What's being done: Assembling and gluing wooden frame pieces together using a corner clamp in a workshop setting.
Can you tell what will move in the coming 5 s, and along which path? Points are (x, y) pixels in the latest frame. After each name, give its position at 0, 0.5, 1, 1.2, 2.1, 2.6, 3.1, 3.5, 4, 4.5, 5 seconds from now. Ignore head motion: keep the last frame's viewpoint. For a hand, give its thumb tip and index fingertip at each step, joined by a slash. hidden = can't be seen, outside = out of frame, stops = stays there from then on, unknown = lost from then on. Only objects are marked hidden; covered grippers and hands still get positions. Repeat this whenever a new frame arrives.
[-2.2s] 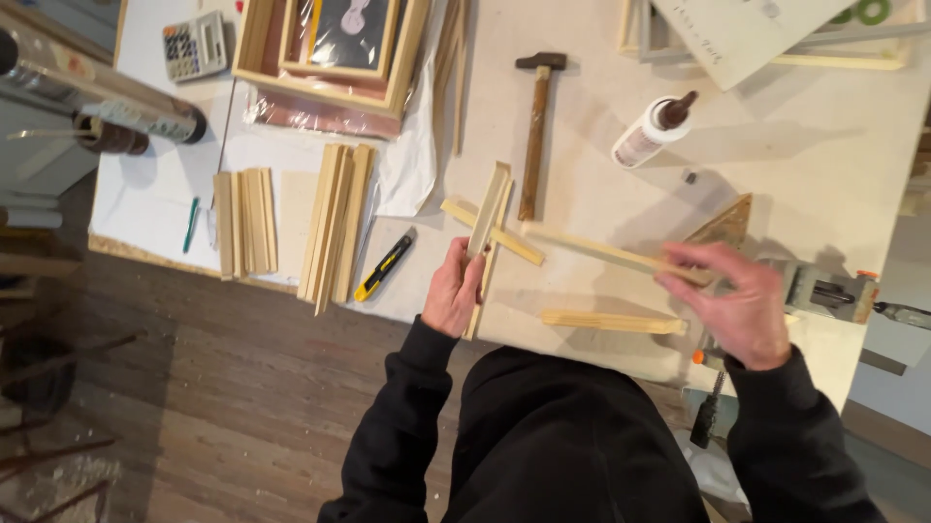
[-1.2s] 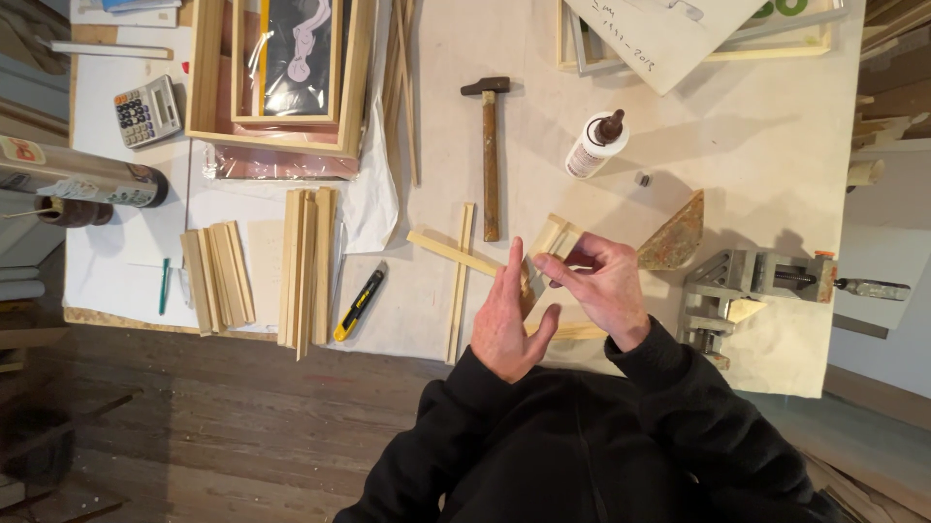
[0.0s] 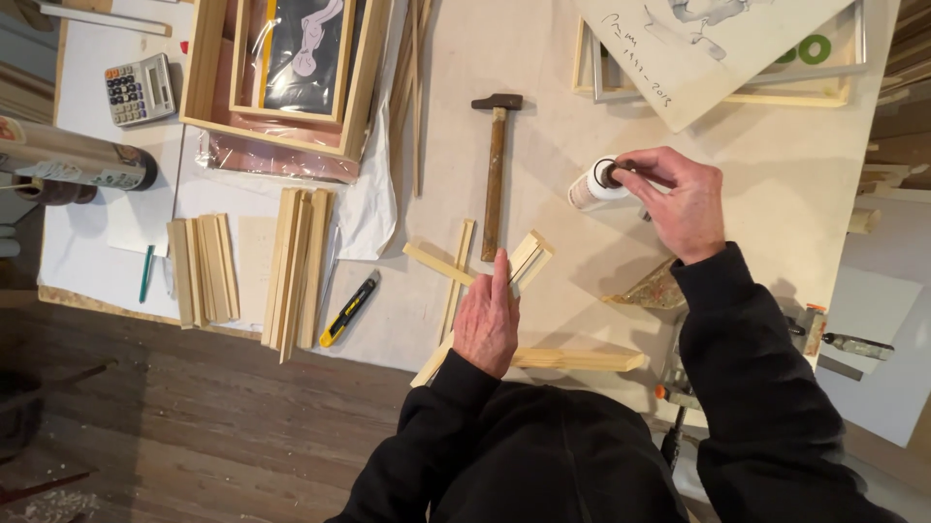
white glue bottle with brown nozzle: (598, 183) (569, 218) (567, 221) (563, 220) (573, 223) (573, 223) (573, 223) (573, 223) (573, 223) (573, 223) (703, 202)
long wooden frame strip: (477, 311) (499, 280) (538, 240) (536, 238) (496, 291) (489, 359) (490, 377) (489, 383) (491, 380) (420, 423) (380, 448)
short wooden frame strip: (521, 276) (518, 256) (541, 201) (535, 203) (526, 270) (540, 340) (539, 361) (540, 365) (542, 362) (459, 389) (419, 413)
left hand: (514, 305)/(497, 251) (521, 288)/(500, 239) (588, 241)/(562, 199) (582, 235)/(562, 199) (536, 277)/(511, 254) (545, 355)/(535, 306) (546, 373)/(537, 331) (545, 378)/(535, 338) (544, 375)/(534, 334) (466, 390)/(445, 356) (435, 412)/(404, 381)
right hand: (621, 174)/(622, 159) (583, 214)/(591, 200) (575, 218)/(586, 202) (574, 218)/(584, 205) (602, 279)/(608, 250) (551, 329)/(555, 317) (556, 343)/(563, 326) (557, 350)/(563, 335) (556, 349)/(562, 334) (597, 228)/(528, 220) (724, 199)/(751, 165)

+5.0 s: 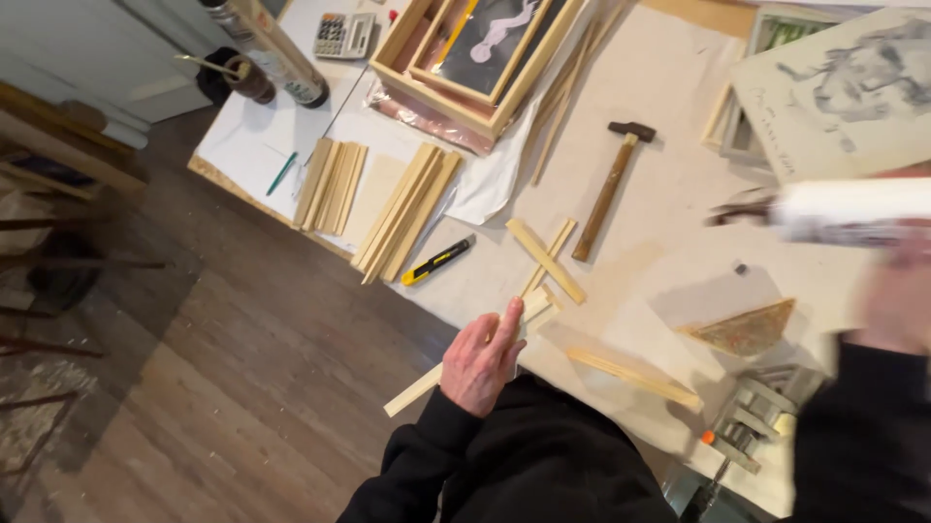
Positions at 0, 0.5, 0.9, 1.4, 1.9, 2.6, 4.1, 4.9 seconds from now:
white glue bottle with brown nozzle: (851, 212) (707, 319) outside outside outside outside (925, 270) (707, 183)
long wooden frame strip: (468, 352) (455, 326) (488, 335) (567, 392) (577, 410) (583, 412) (541, 396) (456, 324)
short wooden frame strip: (512, 334) (502, 312) (542, 346) (620, 423) (624, 447) (629, 450) (588, 425) (491, 339)
left hand: (521, 344)/(516, 297) (511, 318)/(513, 273) (548, 360)/(569, 312) (614, 438)/(669, 386) (626, 468)/(682, 421) (630, 471)/(687, 422) (588, 446)/(631, 394) (505, 356)/(515, 296)
right hand: (869, 218)/(902, 196) (686, 331)/(743, 294) outside outside outside outside outside (662, 206)/(664, 202)

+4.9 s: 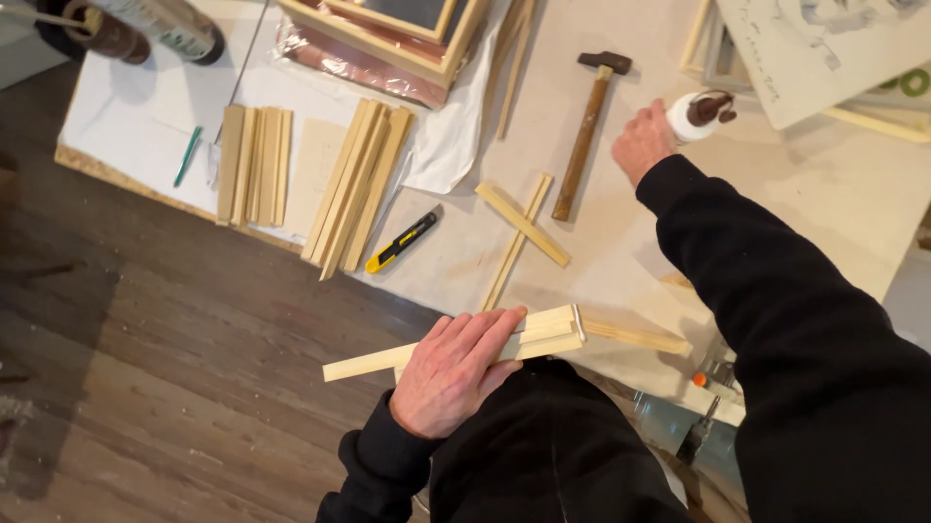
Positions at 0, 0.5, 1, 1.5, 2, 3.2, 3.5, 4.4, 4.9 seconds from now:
white glue bottle with brown nozzle: (687, 119) (665, 130) stops
long wooden frame strip: (451, 344) (538, 353) (669, 453) (716, 513) (711, 512) (695, 496) (695, 502) outside outside
short wooden frame strip: (495, 356) (577, 380) (698, 489) outside outside outside outside outside outside
left hand: (512, 370)/(517, 303) (577, 401)/(617, 337) (684, 502)/(756, 449) outside/(802, 512) outside/(799, 511) outside/(800, 484) outside/(802, 491) outside outside
right hand: (640, 150)/(641, 145) (713, 405)/(696, 372) outside/(825, 520) outside outside outside outside outside outside

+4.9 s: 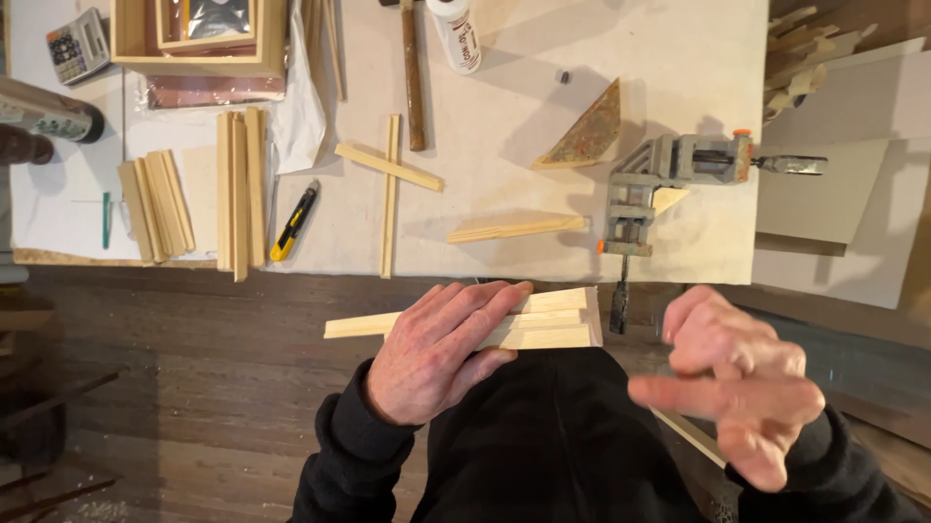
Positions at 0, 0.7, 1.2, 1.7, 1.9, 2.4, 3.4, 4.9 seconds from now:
long wooden frame strip: (460, 315) (460, 316) (464, 315) (466, 314) (465, 310) (515, 305) (554, 282) (668, 90)
short wooden frame strip: (498, 340) (498, 340) (501, 341) (501, 341) (500, 336) (533, 330) (577, 297) (576, 204)
left hand: (509, 363)/(515, 281) (509, 366)/(518, 282) (517, 364)/(524, 282) (519, 363)/(523, 284) (517, 360)/(522, 277) (558, 353)/(578, 275) (614, 312)/(644, 263) (587, 199)/(594, 190)
right hand: (715, 408)/(657, 351) (716, 420)/(623, 348) (684, 347)/(615, 284) (697, 349)/(624, 288) (691, 391)/(614, 326) (698, 406)/(662, 345) (728, 309)/(703, 302) (669, 85)/(696, 29)

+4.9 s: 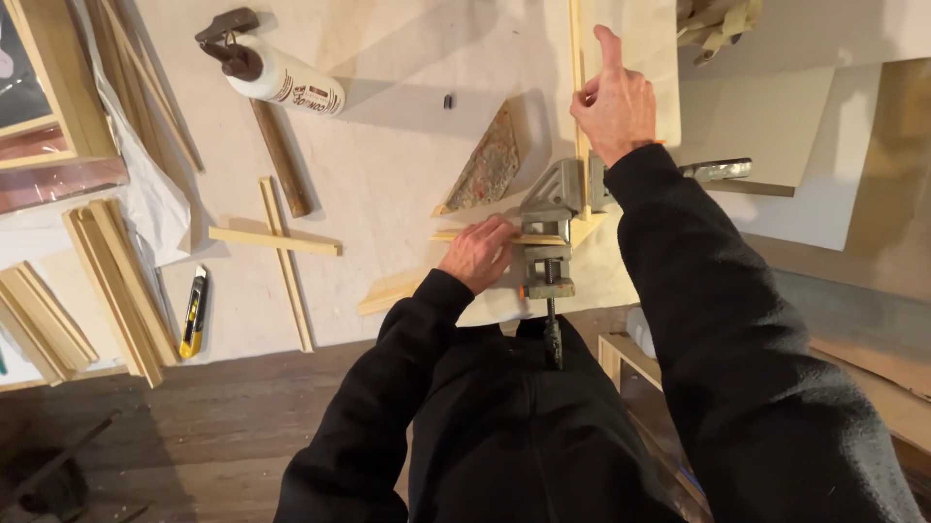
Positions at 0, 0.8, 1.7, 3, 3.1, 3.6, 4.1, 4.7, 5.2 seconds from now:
mottled brown triangular block: (487, 164) (547, 169) (564, 191) stops
grey metal corner clamp with screw handles: (560, 206) (560, 206) (560, 206) (560, 206) (560, 206) (560, 206) (560, 206) (599, 206) (606, 194)
left hand: (508, 244)/(513, 233) (518, 184)/(526, 144) (537, 206)/(549, 166) (539, 203)/(544, 169) (536, 202)/(540, 170) (539, 199)/(541, 166) stops
right hand: (581, 93)/(602, 26) (579, 136)/(607, 85) (586, 132)/(605, 88) (590, 129)/(609, 85) (591, 128)/(610, 84) (595, 126)/(608, 87) (592, 134)/(604, 94) (748, 154)/(750, 162) (744, 148)/(734, 149)

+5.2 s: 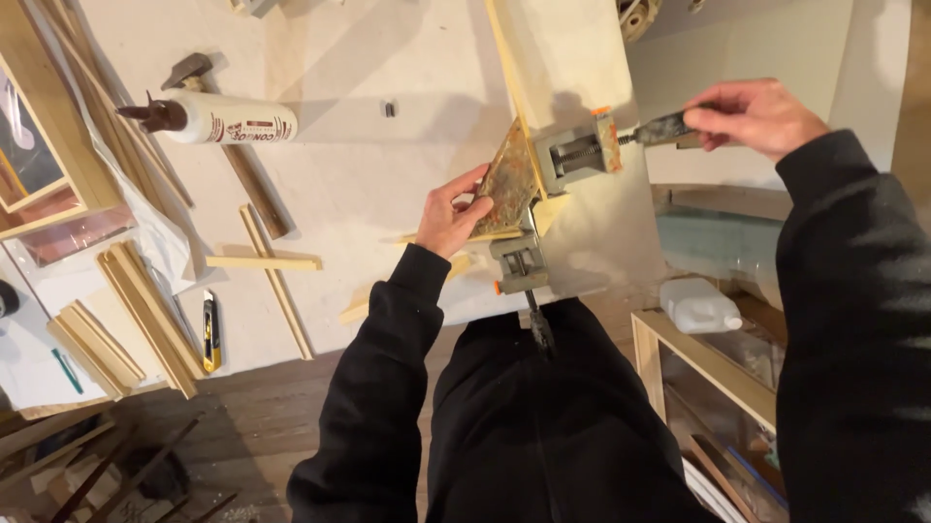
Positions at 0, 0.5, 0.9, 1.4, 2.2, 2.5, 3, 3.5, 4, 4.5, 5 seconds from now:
mottled brown triangular block: (508, 186) (509, 188) (511, 190) (506, 188) (485, 212) (484, 207) (485, 207) (495, 194) stops
flat wooden spacer stick: (448, 270) (448, 270) (448, 270) (448, 270) (448, 270) (448, 270) (448, 270) (394, 300) (470, 270) (475, 247) (492, 256)
grey metal corner clamp with screw handles: (544, 189) (546, 190) (542, 194) (536, 194) (474, 253) stops
left hand: (488, 202)/(486, 166) (490, 203)/(490, 168) (490, 203)/(489, 169) (487, 203)/(485, 169) (421, 247)/(428, 213) (429, 245)/(433, 237) (432, 254)/(431, 250) (411, 310)/(401, 283) (468, 280)/(482, 245) (479, 261)/(491, 224) (431, 268)/(423, 231)
right hand: (692, 118)/(686, 119) (692, 121)/(690, 117) (685, 139)/(683, 110) (680, 143)/(685, 144) (522, 206)/(470, 189) (508, 190)/(469, 185) (502, 190)/(469, 182) (556, 298)/(546, 260) (557, 315)/(555, 283) (588, 306)/(579, 284) (541, 268)/(523, 248)

